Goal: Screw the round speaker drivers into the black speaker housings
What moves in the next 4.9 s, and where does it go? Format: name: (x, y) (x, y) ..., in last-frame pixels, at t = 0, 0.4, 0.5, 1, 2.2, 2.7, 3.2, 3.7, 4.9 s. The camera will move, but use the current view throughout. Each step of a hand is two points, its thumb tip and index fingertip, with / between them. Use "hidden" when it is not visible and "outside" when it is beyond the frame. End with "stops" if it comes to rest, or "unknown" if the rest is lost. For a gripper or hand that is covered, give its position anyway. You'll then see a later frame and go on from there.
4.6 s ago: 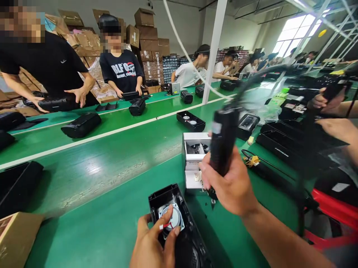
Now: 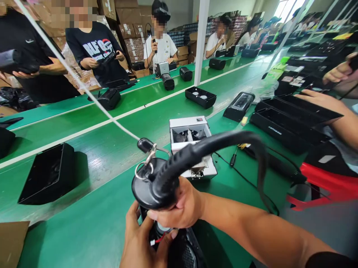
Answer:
black electric screwdriver: (157, 188) (251, 143) (306, 117) (245, 156) (237, 138) (246, 200) (255, 186) (251, 211) (250, 254)
black speaker housing: (173, 242) (169, 221) (168, 221) (171, 234) (167, 224) (164, 227) stops
round silver speaker driver: (163, 227) (164, 211) (163, 205) (163, 206) (163, 206) stops
left hand: (168, 225)/(163, 215) (163, 217)/(158, 202) (163, 211)/(158, 197) (160, 210)/(160, 196) (159, 209)/(159, 196) (159, 226)/(160, 206) (172, 226)/(177, 229) (170, 227)/(177, 229) (168, 228)/(177, 229)

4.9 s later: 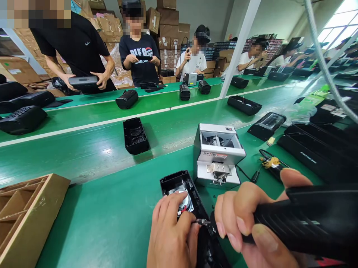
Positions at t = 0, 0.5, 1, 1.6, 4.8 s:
black electric screwdriver: (310, 223) outside (326, 166) (334, 171) hidden
right hand: (262, 221)/(287, 173) (328, 177)/(354, 161) (239, 165)/(259, 141) (257, 198)/(264, 156) unknown

